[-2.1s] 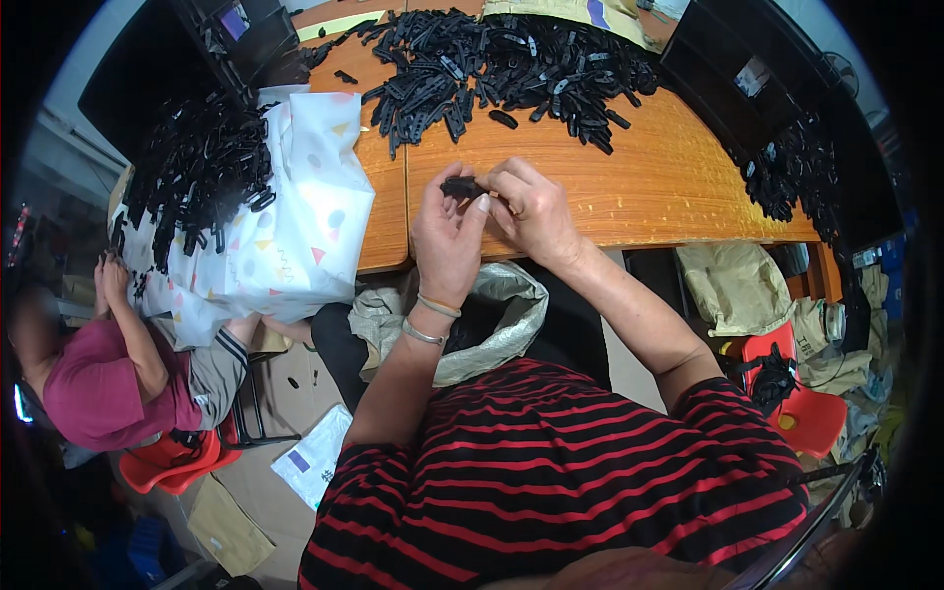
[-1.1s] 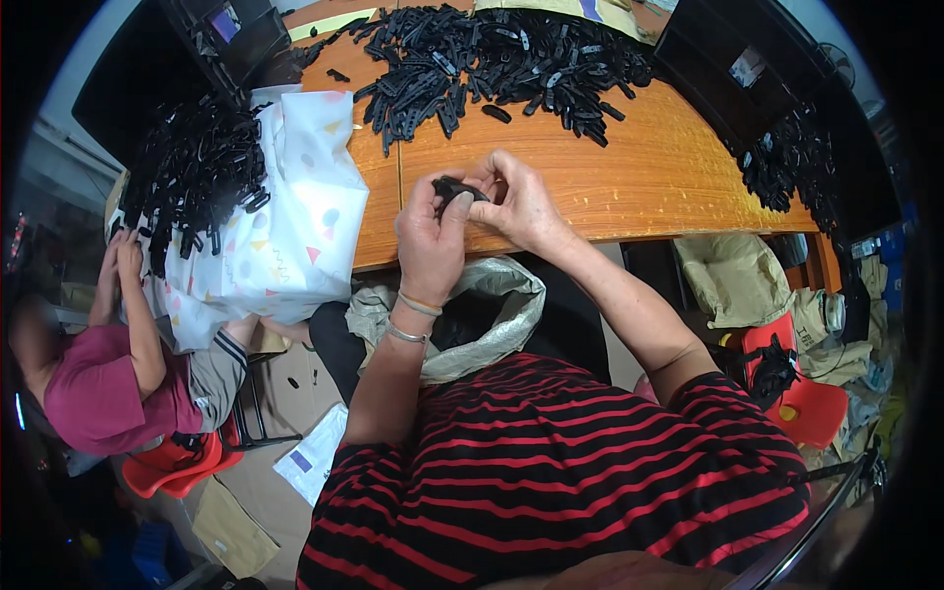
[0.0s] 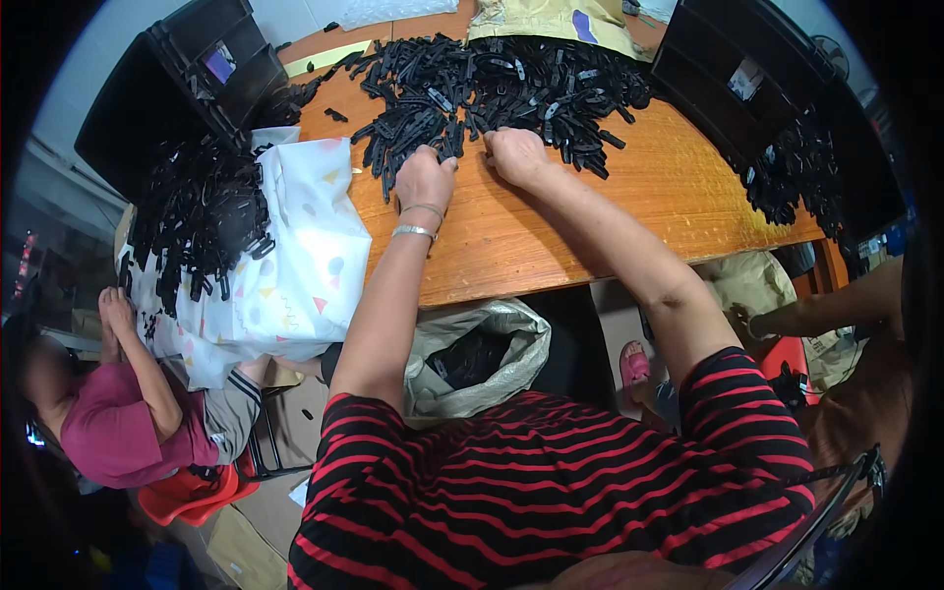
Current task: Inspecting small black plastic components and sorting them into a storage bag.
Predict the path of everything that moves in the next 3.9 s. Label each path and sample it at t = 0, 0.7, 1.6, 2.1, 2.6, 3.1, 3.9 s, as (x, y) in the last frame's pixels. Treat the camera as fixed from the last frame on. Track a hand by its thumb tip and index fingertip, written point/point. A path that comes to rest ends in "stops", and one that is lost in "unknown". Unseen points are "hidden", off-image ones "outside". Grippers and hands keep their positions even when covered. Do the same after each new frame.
black plastic clip cover: (488, 145) (515, 221) (474, 229) (454, 239) (455, 250) hidden hidden
black plastic clip base: hidden (443, 184) (448, 228) (445, 236) (446, 248) hidden hidden
left hand: (452, 157)/(434, 156) (445, 190)/(440, 180) (462, 233)/(459, 216) (469, 243)/(453, 213) (466, 249)/(457, 225) (463, 304)/(463, 302) (459, 169)/(464, 157)
right hand: (488, 150)/(487, 141) (517, 219)/(519, 205) (480, 230)/(484, 211) (477, 241)/(474, 222) (462, 257)/(472, 229) (482, 303)/(488, 290) (518, 182)/(508, 177)

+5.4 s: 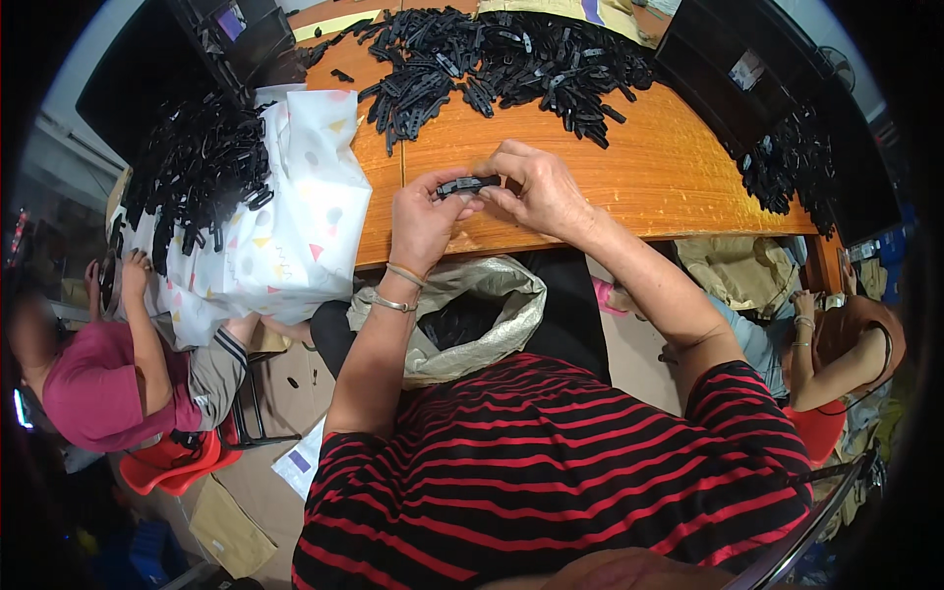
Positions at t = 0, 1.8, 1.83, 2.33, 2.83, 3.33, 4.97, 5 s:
black plastic clip base: hidden hidden hidden hidden (393, 143) (430, 188) (459, 207) (459, 207)
black plastic clip cover: hidden hidden hidden hidden (510, 162) (532, 183) (485, 200) (484, 199)
left hand: (469, 193)/(469, 175) (466, 308)/(465, 291) (463, 309)/(462, 291) (410, 144)/(406, 134) (393, 150)/(385, 135) (437, 195)/(436, 178) (480, 213)/(476, 193) (480, 212)/(475, 191)
right hand: (490, 193)/(481, 172) (556, 174)/(563, 163) (574, 159)/(582, 144) (539, 118)/(543, 107) (510, 173)/(516, 159) (541, 186)/(538, 172) (488, 219)/(487, 195) (487, 218)/(487, 195)

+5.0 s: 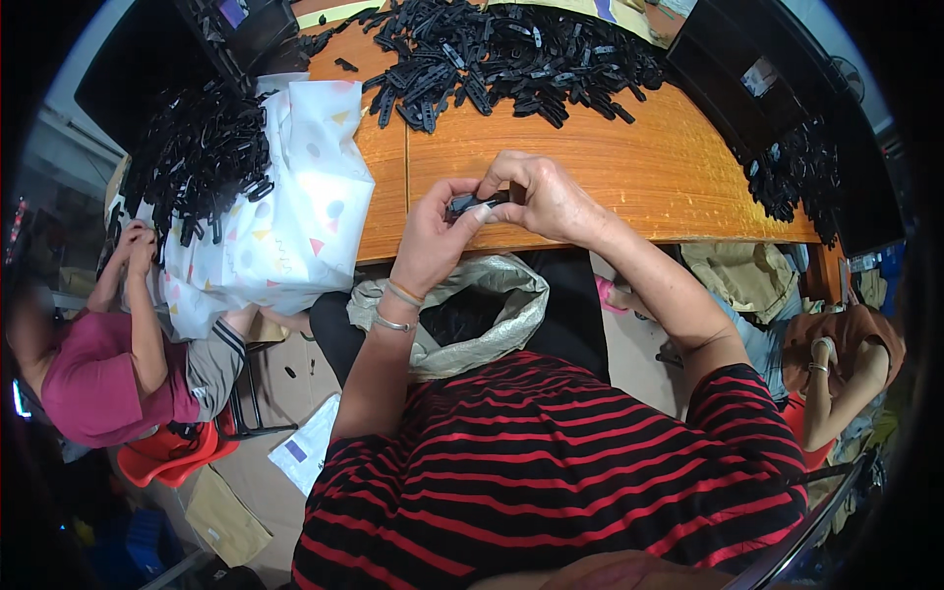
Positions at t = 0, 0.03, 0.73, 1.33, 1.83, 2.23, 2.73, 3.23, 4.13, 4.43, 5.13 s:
black plastic clip base: (465, 205) (464, 205) (464, 208) (475, 206) (463, 278) hidden hidden hidden hidden hidden hidden
black plastic clip cover: (491, 199) (490, 198) (492, 200) (492, 200) (469, 276) hidden hidden hidden hidden hidden hidden
black plastic clip base: hidden hidden hidden hidden hidden hidden (413, 133) (432, 162) (446, 174) (446, 175) (451, 190)
black plastic clip cover: hidden hidden hidden hidden hidden hidden (525, 151) (532, 155) (481, 154) (468, 169) (462, 184)
left hand: (485, 212)/(481, 191) (486, 211)/(481, 189) (487, 212)/(482, 189) (481, 213)/(480, 188) (471, 285)/(468, 272) (428, 174)/(429, 161) (406, 132)/(404, 127) (427, 166)/(421, 156) (454, 176)/(450, 159) (460, 181)/(456, 161) (467, 193)/(456, 165)
right hand: (493, 218)/(493, 194) (492, 217)/(493, 193) (495, 211)/(492, 192) (485, 223)/(501, 197) (507, 224)/(511, 204) (522, 118)/(524, 109) (534, 157)/(535, 145) (536, 163)/(544, 152) (487, 168)/(492, 153) (478, 180)/(481, 164) (468, 198)/(476, 172)

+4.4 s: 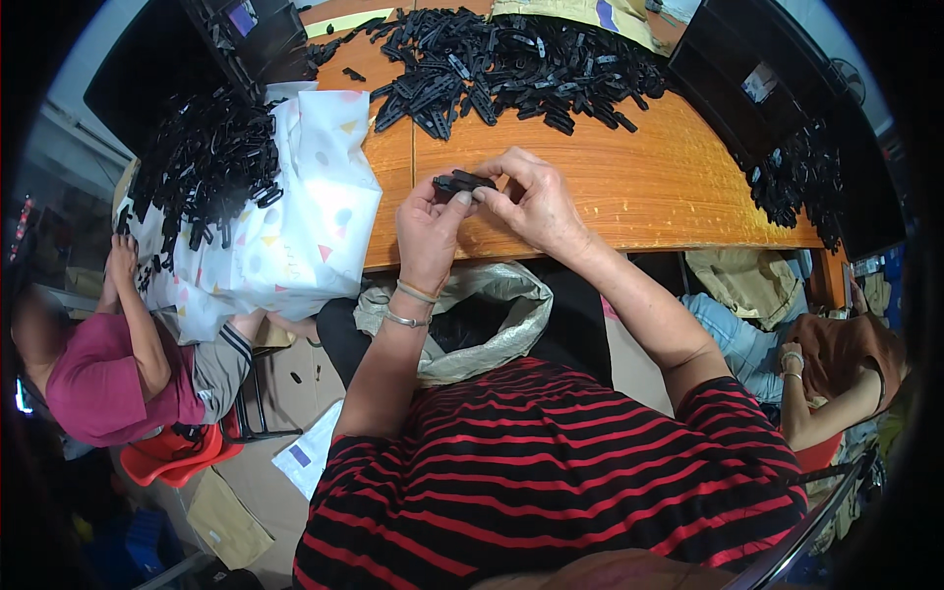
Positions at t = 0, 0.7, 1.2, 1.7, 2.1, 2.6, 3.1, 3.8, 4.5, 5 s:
black plastic clip base: (451, 184) (457, 199) (443, 235) hidden hidden hidden hidden hidden hidden hidden
black plastic clip cover: (474, 178) (467, 193) (446, 232) hidden hidden hidden hidden hidden hidden hidden
black plastic clip base: hidden hidden hidden hidden (433, 141) (469, 170) (457, 174) (464, 179) hidden hidden
black plastic clip cover: hidden hidden hidden hidden (538, 151) (487, 176) (480, 179) (476, 185) hidden hidden
left hand: (466, 190)/(462, 170) (472, 202)/(462, 175) (462, 235)/(465, 237) (424, 146)/(430, 132) (424, 143)/(419, 134) (485, 189)/(471, 153) (471, 185)/(459, 158) (484, 196)/(467, 160) (461, 242)/(463, 230) (419, 93)/(398, 75)
right hand: (483, 189)/(485, 174) (473, 207)/(481, 181) (475, 244)/(488, 229) (551, 125)/(551, 113) (534, 148)/(537, 143) (488, 185)/(492, 165) (492, 191)/(491, 172) (489, 198)/(490, 180) (469, 271)/(483, 256) (476, 314)/(473, 287)

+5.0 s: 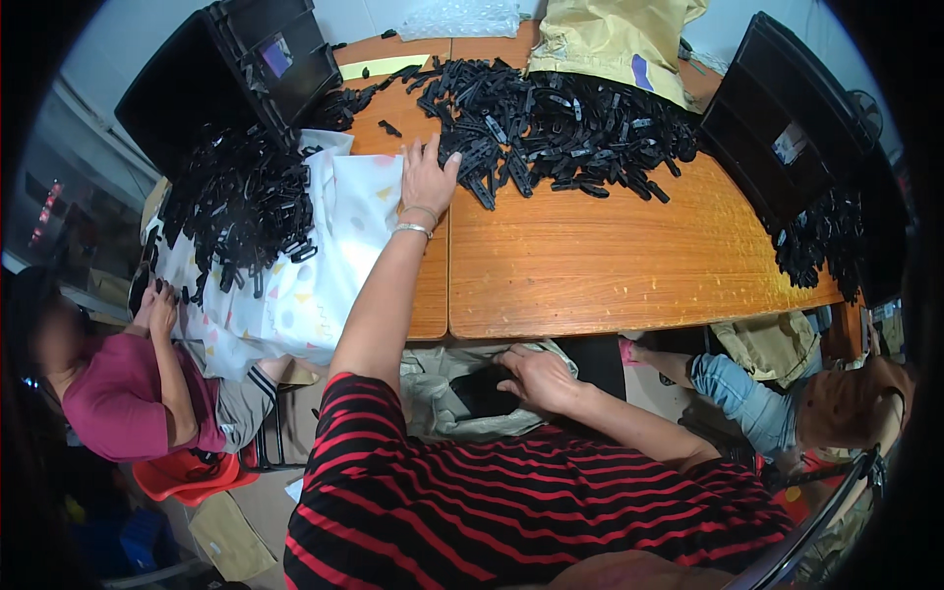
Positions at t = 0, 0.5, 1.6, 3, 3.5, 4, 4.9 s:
bunch of black plastic parts: (454, 152) (497, 179) (499, 201) stops
black plastic clip base: hidden (500, 250) (511, 254) (508, 258) (512, 262) (508, 285) hidden
black plastic clip cover: hidden hidden (566, 253) (527, 264) (526, 267) (521, 282) hidden
left hand: (456, 157)/(435, 136) (498, 219)/(495, 184) (500, 254)/(500, 246) (521, 274)/(514, 245) (521, 278)/(517, 246) (527, 294)/(522, 273) (484, 217)/(473, 213)
right hand: (502, 386)/(501, 359) (561, 286)/(562, 277) (570, 255)/(572, 248) (533, 278)/(538, 261) (535, 281)/(537, 263) (523, 298)/(530, 270) (565, 254)/(572, 246)

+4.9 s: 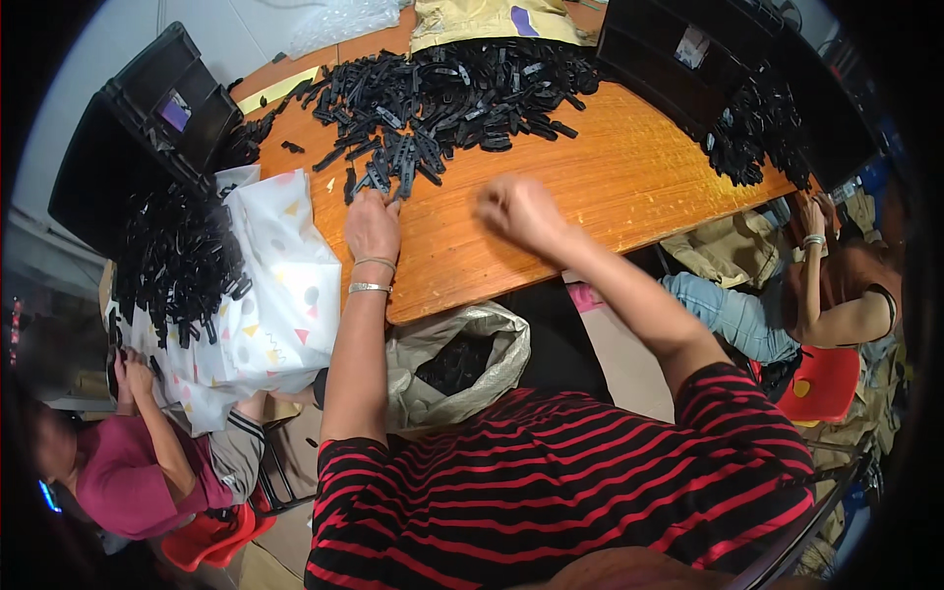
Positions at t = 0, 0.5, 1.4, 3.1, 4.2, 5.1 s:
black plastic clip base: hidden (413, 212) (431, 237) hidden hidden hidden
black plastic clip cover: (496, 145) (488, 158) (448, 235) hidden hidden hidden
black plastic clip base: hidden hidden (362, 210) (363, 205) (410, 240) (410, 253)
black plastic clip cover: hidden hidden hidden hidden (475, 180) (433, 245)
left hand: (395, 204)/(383, 203) (414, 222)/(404, 210) (436, 236)/(433, 227) (367, 217)/(357, 207) (414, 246)/(394, 239) (422, 260)/(417, 237)
right hand: (480, 215)/(486, 205) (493, 169)/(495, 153) (453, 229)/(449, 222) (455, 357)/(451, 332) (475, 181)/(473, 169) (435, 252)/(423, 234)

